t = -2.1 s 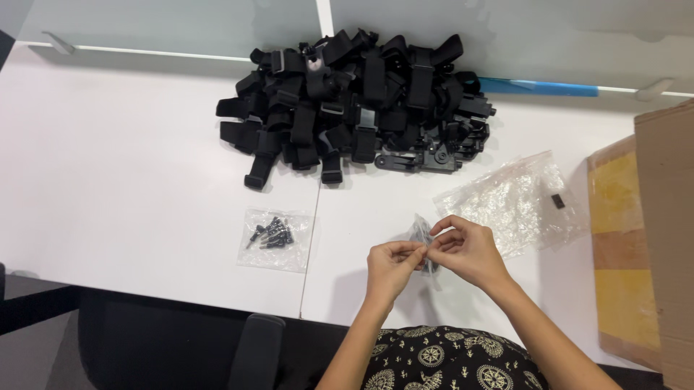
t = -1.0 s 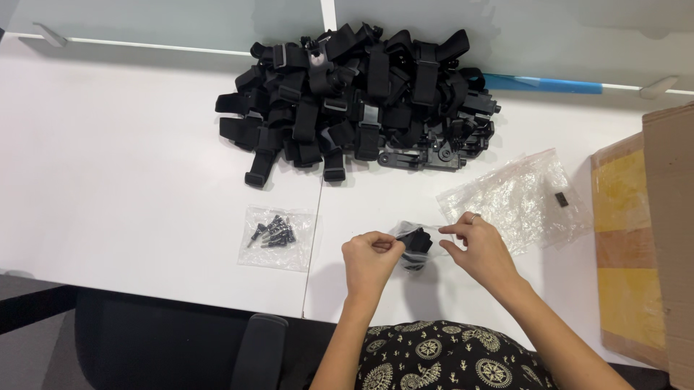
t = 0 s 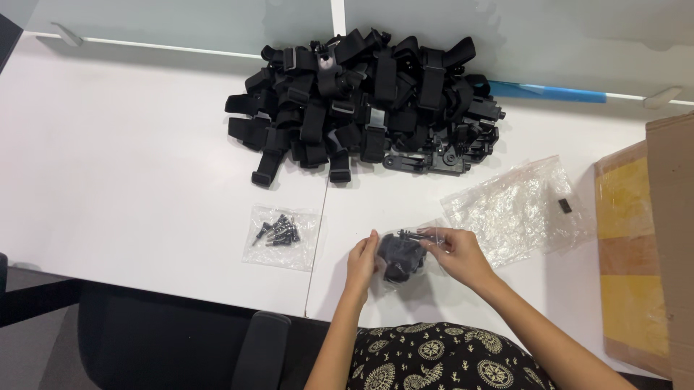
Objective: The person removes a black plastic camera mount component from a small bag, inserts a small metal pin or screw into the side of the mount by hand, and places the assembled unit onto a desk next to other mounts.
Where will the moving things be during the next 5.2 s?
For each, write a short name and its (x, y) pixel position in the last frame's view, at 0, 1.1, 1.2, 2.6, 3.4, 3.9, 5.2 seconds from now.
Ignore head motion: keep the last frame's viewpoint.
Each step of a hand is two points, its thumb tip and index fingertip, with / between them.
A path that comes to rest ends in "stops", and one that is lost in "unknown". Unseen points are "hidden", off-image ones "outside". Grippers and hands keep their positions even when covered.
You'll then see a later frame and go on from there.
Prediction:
black head strap mount: (401, 257) (448, 225) (450, 228) (424, 268) (420, 269) (426, 274) (423, 276)
small clear zip bag: (403, 258) (376, 260) (364, 254) stops
black thumb screw: (418, 235) (467, 207) (467, 209) (431, 232) (439, 241) (431, 235) (436, 243)
left hand: (373, 234)/(383, 248) (343, 242)/(336, 244) (351, 237)/(326, 235) (423, 240)/(422, 226) (428, 252)/(429, 239) (420, 246)/(417, 233) (425, 251)/(425, 239)
right hand: (425, 246)/(424, 235) (476, 220)/(476, 206) (476, 221)/(476, 206) (447, 236)/(437, 226) (457, 221)/(445, 236) (442, 245)/(437, 237) (452, 248)/(447, 241)

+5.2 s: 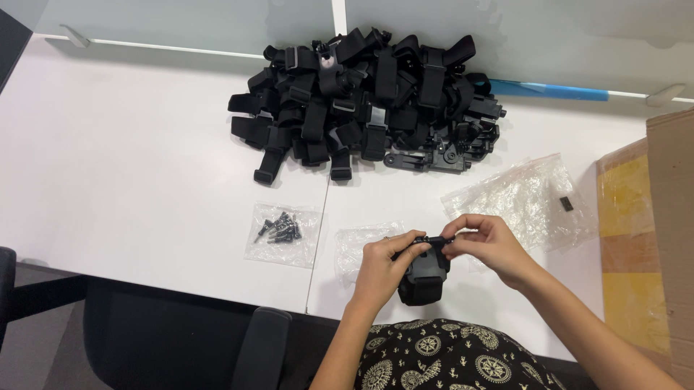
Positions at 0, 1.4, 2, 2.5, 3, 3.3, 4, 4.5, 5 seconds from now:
black head strap mount: (423, 272) (374, 271) (376, 275) (376, 275) (376, 275) (376, 275) (396, 270) (412, 241) (426, 185)
black thumb screw: (436, 239) (399, 233) (349, 244) (311, 242) (295, 236) hidden hidden hidden hidden
left hand: (425, 247)/(425, 235) (365, 256)/(362, 248) (313, 253)/(302, 241) (299, 248)/(294, 244) (297, 246)/(292, 241) (323, 249)/(318, 242) (390, 271)/(366, 259) (413, 265)/(392, 251) (389, 200)/(379, 190)
right hand: (452, 245)/(447, 238) (413, 237)/(412, 235) (364, 244)/(361, 241) (321, 245)/(326, 242) (315, 241)/(306, 236) (383, 229)/(377, 226) (407, 264)/(408, 261) (427, 238)/(420, 226) (443, 181)/(465, 154)

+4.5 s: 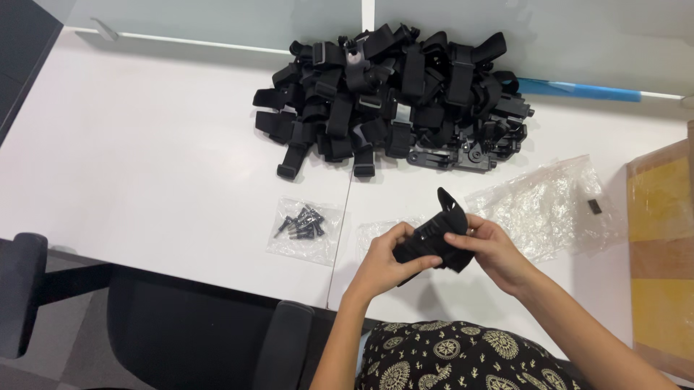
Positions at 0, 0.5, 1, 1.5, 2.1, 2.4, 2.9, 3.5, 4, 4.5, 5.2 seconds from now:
black head strap mount: (437, 241) (452, 184) (448, 82) (459, 65) (459, 61) hidden hidden hidden hidden hidden hidden
small clear zip bag: (388, 244) (388, 244) (388, 244) (388, 244) (388, 244) (388, 244) (398, 244) (401, 253) (411, 240) (414, 237) (421, 248)
left hand: (438, 265)/(416, 250) (413, 199)/(403, 188) (407, 87)/(390, 81) (449, 64)/(454, 38) (435, 100)/(435, 81) (389, 215)/(391, 192) (393, 247)/(374, 221) (369, 227)/(363, 224) (363, 215)/(363, 217) (381, 250)/(377, 247) (386, 250)/(383, 246)
right hand: (451, 238)/(444, 226) (470, 180)/(493, 154) (479, 77)/(505, 81) (472, 42)/(485, 43) (456, 80)/(455, 52) (423, 196)/(415, 168) (397, 249)/(398, 216) (410, 266)/(405, 224) (395, 273)/(391, 234) (397, 246)/(404, 222) (411, 198)/(408, 206)

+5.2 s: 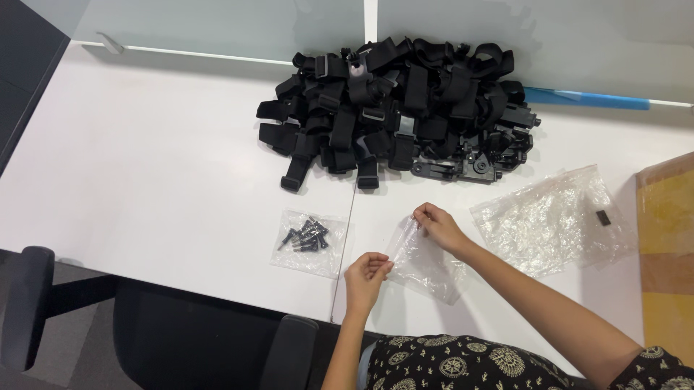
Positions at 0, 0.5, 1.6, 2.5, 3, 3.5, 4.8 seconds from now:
small clear zip bag: (425, 262) (412, 273) (429, 250) (453, 265) (519, 255) hidden hidden
left hand: (390, 264)/(387, 260) (383, 236)/(387, 241) (422, 271)/(401, 240) (430, 251)/(423, 251) (484, 243)/(475, 229) (504, 220)/(497, 208) (513, 227)/(504, 208)
right hand: (415, 211)/(412, 219) (393, 238)/(394, 238) (416, 265)/(414, 228) (445, 274)/(459, 228) (539, 241)/(552, 212) (613, 200)/(624, 177) (543, 195)/(589, 171)

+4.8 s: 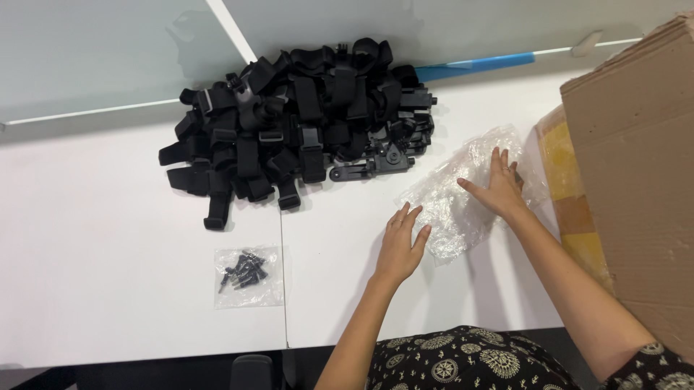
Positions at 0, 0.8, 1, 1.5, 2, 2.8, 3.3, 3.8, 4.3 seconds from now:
black head strap mount: hidden hidden hidden hidden hidden outside outside outside (471, 212)
small clear zip bag: hidden hidden hidden hidden hidden outside outside outside (466, 203)
left hand: (428, 227)/(419, 208) outside outside outside (679, 98)/(676, 84) outside outside outside (454, 181)/(455, 184)
right hand: (459, 182)/(496, 148) outside outside outside outside outside outside outside (475, 181)/(454, 171)

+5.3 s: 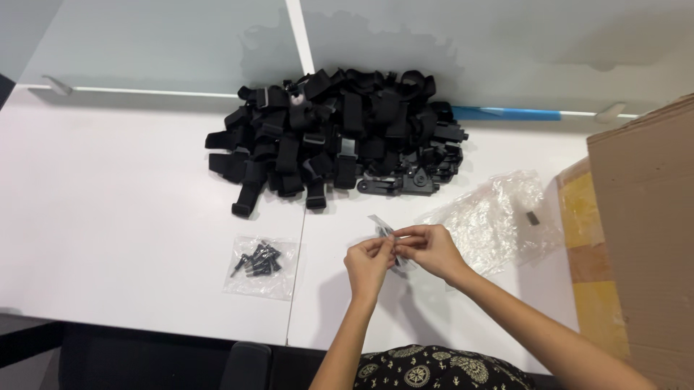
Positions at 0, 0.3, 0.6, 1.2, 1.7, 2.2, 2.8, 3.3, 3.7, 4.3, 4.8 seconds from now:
black head strap mount: (393, 249) (393, 248) (392, 250) (392, 250) (401, 257) (402, 259) (397, 262) (395, 265) (385, 268) (427, 227) (390, 265)
small clear zip bag: (389, 243) (384, 245) (379, 249) (378, 253) (388, 260) (387, 265) (384, 269) (382, 271) (377, 280) (342, 278) (342, 278)
left hand: (391, 234)/(391, 240) (394, 248)/(390, 250) (395, 254)/(394, 255) (398, 253)/(398, 252) (394, 262)/(394, 260) (388, 260)/(393, 248) (389, 262)/(389, 241) (361, 250)/(363, 248) (361, 255)/(372, 260) (354, 255)/(334, 246) (398, 256)/(395, 241)
right hand: (397, 249)/(395, 235) (395, 263)/(398, 250) (399, 266)/(403, 256) (406, 255)/(407, 252) (417, 247)/(421, 244) (422, 249)/(411, 240) (419, 258)/(412, 246) (399, 258)/(402, 249) (407, 256)/(404, 254) (464, 214)/(455, 212) (422, 252)/(411, 245)

